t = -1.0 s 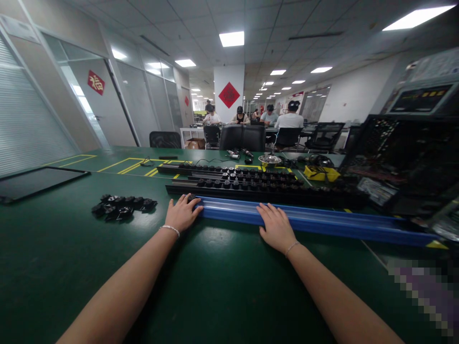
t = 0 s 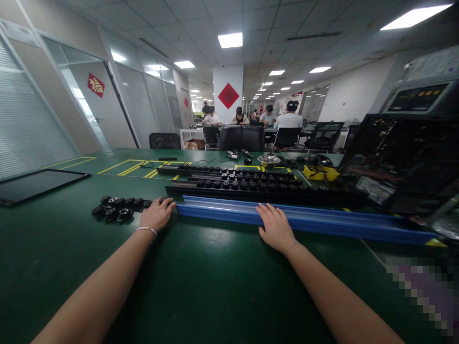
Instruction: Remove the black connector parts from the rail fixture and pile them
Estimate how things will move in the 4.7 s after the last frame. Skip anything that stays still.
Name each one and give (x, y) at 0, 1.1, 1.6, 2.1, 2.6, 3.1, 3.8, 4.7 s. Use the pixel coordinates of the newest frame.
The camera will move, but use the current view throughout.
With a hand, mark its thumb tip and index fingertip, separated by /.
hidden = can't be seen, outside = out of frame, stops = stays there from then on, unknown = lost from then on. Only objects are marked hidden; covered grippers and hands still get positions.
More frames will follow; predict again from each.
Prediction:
black connector part: (412, 225) (412, 225) (405, 221) (400, 219) (397, 218) (381, 216) (365, 216) (329, 213)
right hand: (262, 226)/(256, 209) (260, 224)/(257, 209) (365, 206)/(384, 201) (386, 214)/(409, 216) (390, 217)/(395, 215) (372, 215)/(377, 215) (357, 214)/(361, 213) (323, 211)/(326, 208)

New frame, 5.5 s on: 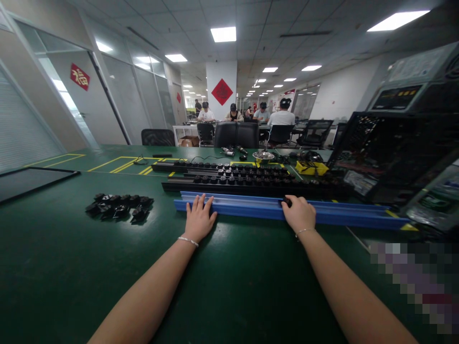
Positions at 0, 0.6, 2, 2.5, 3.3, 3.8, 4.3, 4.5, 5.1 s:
black connector part: (288, 202) (274, 200) (254, 200) (251, 199) (241, 198) (234, 197) (227, 197) (220, 196) (203, 196)
right hand: (285, 201)/(286, 197) (271, 201)/(272, 196) (265, 212)/(257, 204) (267, 212)/(261, 197) stops

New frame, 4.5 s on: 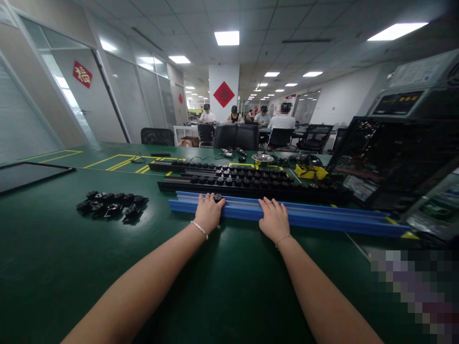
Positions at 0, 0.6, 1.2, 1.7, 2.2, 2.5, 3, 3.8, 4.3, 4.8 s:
black connector part: (217, 198) (200, 196) (183, 195) (170, 193) (142, 215) hidden hidden hidden hidden hidden
long black rail with connectors: (262, 189) (262, 189) (262, 189) (262, 189) (262, 189) (262, 189) (255, 187) (257, 182) (269, 205) (274, 212)
left hand: (218, 212)/(224, 200) (197, 208)/(205, 197) (181, 206)/(190, 196) (168, 205)/(176, 194) (143, 222)/(148, 211) (149, 211)/(150, 205) (170, 188)/(175, 185) (172, 180)/(170, 179) (166, 201)/(166, 200) (181, 211)/(181, 210)

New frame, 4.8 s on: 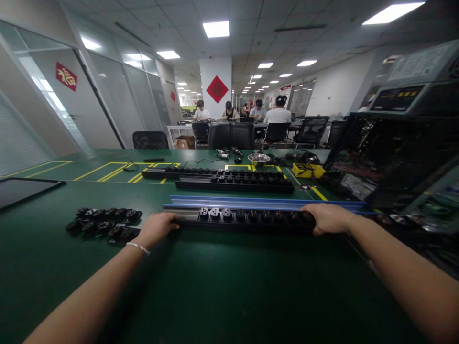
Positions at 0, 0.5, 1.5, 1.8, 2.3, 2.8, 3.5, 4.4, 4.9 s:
black connector part: (204, 214) (204, 214) (204, 214) (204, 214) (203, 210) (191, 211) (181, 210) (148, 214) (144, 214)
left hand: (175, 225)/(175, 223) (176, 222)/(177, 219) (188, 220)/(183, 219) (211, 221)/(208, 205) (215, 222)/(210, 207) (202, 216)/(198, 207) (192, 212)/(190, 205) (152, 212)/(157, 214) unknown
right hand: (317, 233)/(301, 219) (312, 226)/(297, 212) (309, 223)/(296, 208) (267, 210)/(266, 199) (252, 217)/(252, 203) stops

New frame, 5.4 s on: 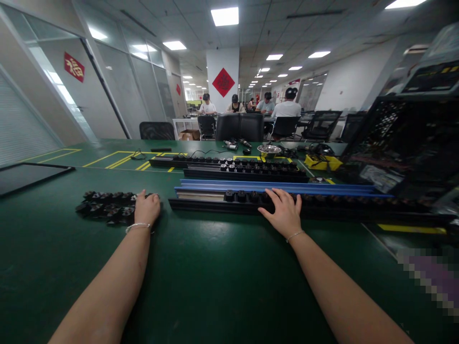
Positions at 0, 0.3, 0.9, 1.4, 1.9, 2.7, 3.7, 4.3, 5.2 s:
black connector part: (229, 196) (229, 196) (229, 196) (220, 195) (209, 195) (197, 193) (169, 191) (153, 199) (151, 200)
left hand: (155, 196)/(155, 193) (181, 191)/(180, 181) (242, 210)/(236, 195) (233, 208)/(227, 195) (223, 204)/(217, 194) (209, 199)/(204, 190) (179, 191)/(178, 190) (161, 200)/(162, 203) (236, 208)/(235, 197)

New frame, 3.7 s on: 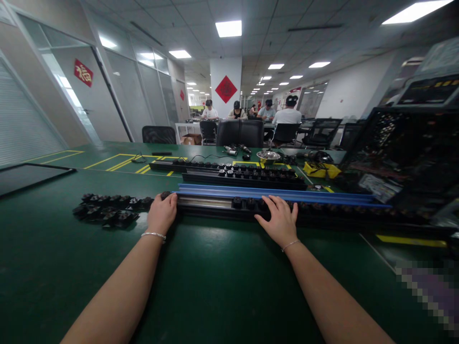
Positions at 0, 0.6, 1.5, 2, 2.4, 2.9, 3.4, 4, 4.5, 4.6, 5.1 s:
black connector part: (166, 196) (150, 203) stops
black connector part: (237, 203) (237, 203) (237, 203) (236, 203) (232, 202) (228, 200) (233, 200) (220, 199) (202, 198) (199, 197) (182, 196)
left hand: (176, 196)/(176, 194) (158, 205)/(159, 207) (232, 215)/(231, 203) (250, 221)/(241, 202) (245, 218)/(237, 201) (234, 214)/(235, 202) (243, 213)/(240, 200) (232, 209)/(228, 199) (211, 205)/(210, 198) (207, 205)/(207, 198) (190, 201)/(189, 197)

